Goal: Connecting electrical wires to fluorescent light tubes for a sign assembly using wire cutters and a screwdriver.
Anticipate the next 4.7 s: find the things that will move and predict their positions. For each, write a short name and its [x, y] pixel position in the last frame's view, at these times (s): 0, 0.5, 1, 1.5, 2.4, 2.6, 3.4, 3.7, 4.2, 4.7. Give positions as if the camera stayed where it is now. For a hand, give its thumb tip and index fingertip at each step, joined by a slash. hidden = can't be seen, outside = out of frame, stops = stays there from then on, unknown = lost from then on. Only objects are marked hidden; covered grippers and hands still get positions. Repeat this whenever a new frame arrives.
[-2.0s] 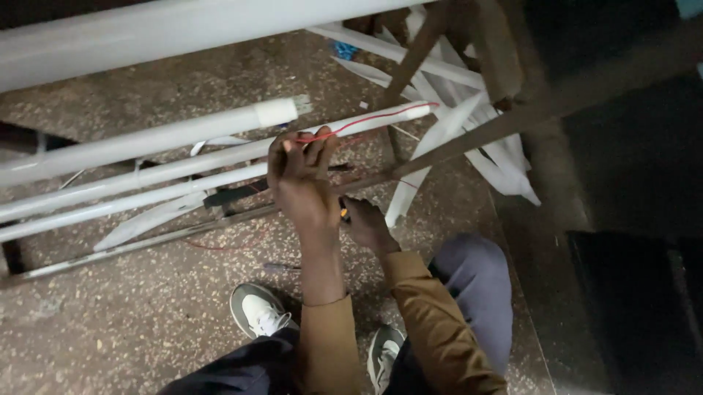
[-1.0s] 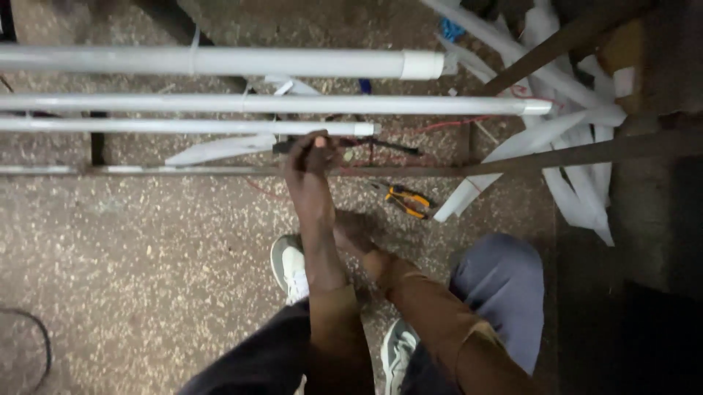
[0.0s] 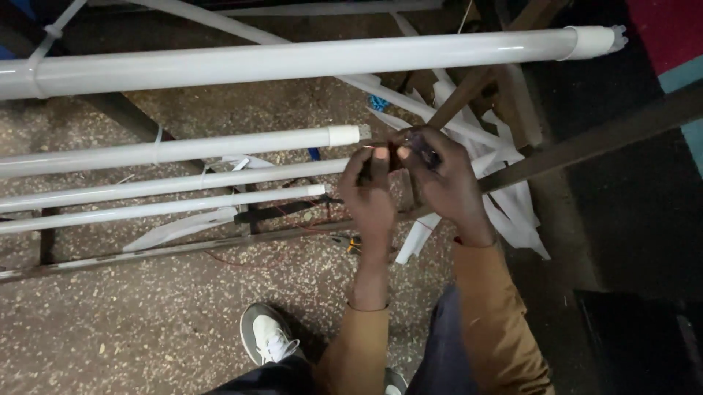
translucent purple screwdriver: [420, 147] [443, 110] [410, 109] [405, 109] [391, 112] [391, 114] [378, 102] [388, 121] [375, 101] [374, 100]
short red electrical wire: [393, 146] [402, 146] [399, 151] [401, 155] hidden hidden hidden hidden [379, 144] [379, 144]
left hand: [382, 150]/[384, 152] [384, 143]/[389, 133] [397, 145]/[397, 146] [391, 145]/[394, 145] [392, 158]/[398, 153] [389, 153]/[396, 148] [391, 147]/[399, 151] [393, 157]/[396, 149] [392, 149]/[391, 145] [389, 147]/[391, 147]
right hand: [398, 152]/[399, 145] [432, 116]/[429, 82] [399, 109]/[399, 120] [389, 116]/[393, 119] [375, 123]/[376, 100] [374, 127]/[372, 97] [379, 110]/[375, 78] [371, 127]/[370, 111] [383, 109]/[365, 93] [379, 100]/[363, 97]

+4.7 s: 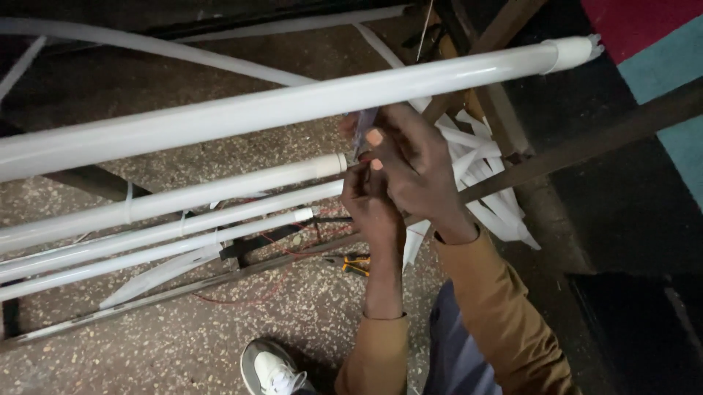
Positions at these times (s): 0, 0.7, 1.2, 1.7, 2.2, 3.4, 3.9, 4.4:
translucent purple screwdriver: [364, 127] [364, 126] [358, 128] [366, 138] [376, 137] [362, 129] [363, 131] [358, 133]
short red electrical wire: [367, 161] [367, 160] [367, 160] hidden hidden hidden hidden [435, 155]
right hand: [369, 126]/[351, 124] [368, 135]/[351, 103] [362, 146]/[358, 119] [353, 158]/[349, 125] [359, 155]/[353, 135] [371, 141]/[347, 123] [353, 155]/[355, 127] [351, 166]/[347, 135]

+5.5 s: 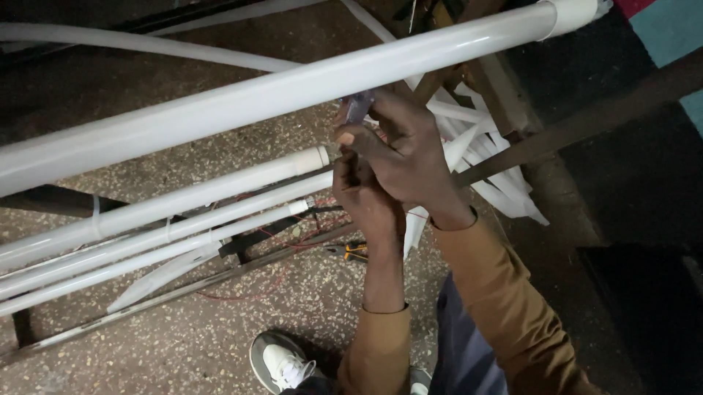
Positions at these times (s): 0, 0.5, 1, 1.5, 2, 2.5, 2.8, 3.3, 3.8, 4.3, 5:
translucent purple screwdriver: [355, 113] [353, 111] [357, 111] [355, 110] [329, 121] [344, 115] [347, 114] [343, 118] [353, 114] [355, 117] [358, 123]
short red electrical wire: [376, 129] [376, 133] [379, 134] [379, 138] [379, 142] hidden hidden hidden hidden [360, 155] [364, 154]
left hand: [366, 156]/[373, 150] [366, 151]/[370, 142] [360, 155]/[359, 145] [357, 151]/[361, 148] [356, 154]/[357, 142] [356, 155]/[355, 147] [357, 156]/[359, 146] [367, 161]/[355, 160] [361, 159]/[357, 151] [360, 162]/[362, 163] [363, 160]/[363, 164]
right hand: [341, 138]/[341, 126] [336, 136]/[331, 99] [334, 138]/[328, 98] [329, 136]/[333, 105] [329, 148]/[312, 125] [334, 145]/[323, 123] [328, 138]/[338, 112] [341, 135]/[324, 123] [343, 141]/[329, 112] [347, 126]/[351, 136] [354, 138]/[358, 137]

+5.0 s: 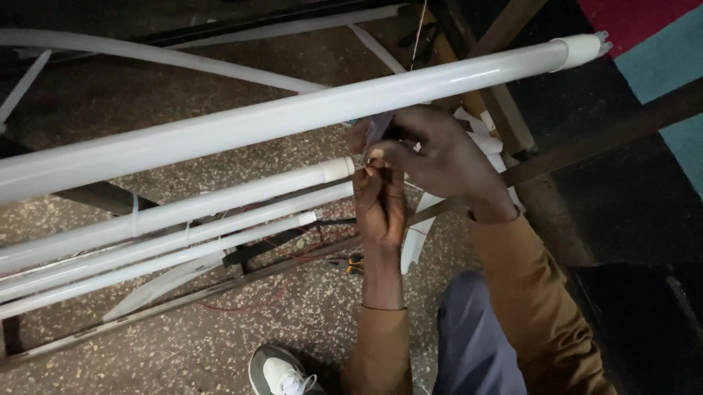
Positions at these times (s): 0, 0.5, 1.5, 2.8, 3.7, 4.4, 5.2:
translucent purple screwdriver: [375, 133] [367, 130] [379, 131] [411, 141] [412, 143] [384, 143] [368, 144]
left hand: [368, 171]/[369, 175] [369, 167]/[361, 180] [365, 177]/[360, 187] [376, 184]/[369, 186] [371, 179]/[365, 184] [378, 181]/[370, 194] [374, 166]/[363, 174]
right hand: [370, 145]/[373, 145] [353, 155]/[352, 126] [360, 155]/[376, 112] [415, 155]/[394, 125] [417, 150]/[395, 125] [388, 155]/[367, 135] [364, 165]/[364, 133]

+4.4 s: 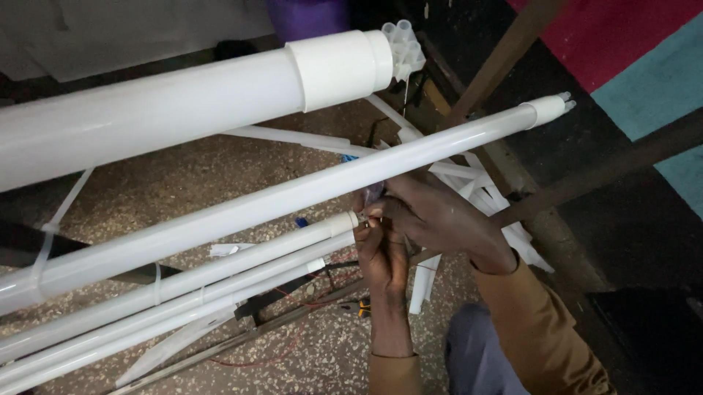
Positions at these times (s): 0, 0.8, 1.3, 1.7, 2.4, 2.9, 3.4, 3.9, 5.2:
translucent purple screwdriver: [371, 196] [358, 196] [368, 185] [367, 188] [361, 188] [372, 183] [356, 184] [359, 187] [363, 191]
left hand: [373, 225]/[368, 239] [367, 212]/[358, 222] [367, 218]/[364, 229] [364, 218]/[362, 226] [363, 223]/[355, 233] [357, 215]/[360, 219] [354, 218]/[360, 218] [353, 222]/[360, 222] [373, 221]/[376, 221]
right hand: [376, 208]/[355, 191] [356, 216]/[353, 186] [360, 199]/[364, 183] [370, 190]/[366, 191] [340, 202]/[360, 171] [370, 188]/[373, 185] [354, 205]/[347, 187] [357, 201]/[341, 178] [367, 203]/[366, 201]

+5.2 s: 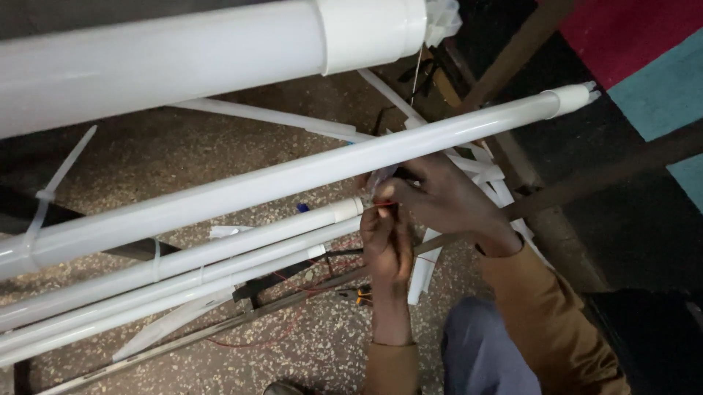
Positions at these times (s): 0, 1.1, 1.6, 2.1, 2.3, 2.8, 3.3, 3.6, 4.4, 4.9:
translucent purple screwdriver: [378, 181] [379, 173] [385, 171] [394, 200] [401, 190] [416, 191] [415, 189] [432, 182] [404, 230] [349, 251]
short red electrical wire: [382, 204] hidden hidden [374, 196] [377, 193] [393, 193] [391, 193] [400, 189] [400, 175] [400, 175]
left hand: [383, 211]/[387, 212] [371, 202]/[373, 207] [364, 207]/[361, 206] [368, 201]/[361, 194] [373, 196]/[374, 195] [382, 192]/[390, 181] [370, 194]/[382, 185] [370, 191]/[382, 182] [391, 236]/[398, 221] [338, 266]/[346, 242]
right hand: [382, 193]/[381, 191] [365, 185]/[362, 154] [353, 166]/[381, 166] [386, 196]/[382, 191] [385, 189]/[385, 178] [401, 197]/[396, 189] [401, 183]/[402, 182] [413, 179]/[418, 185] [403, 215]/[389, 229] [349, 293]/[355, 276]

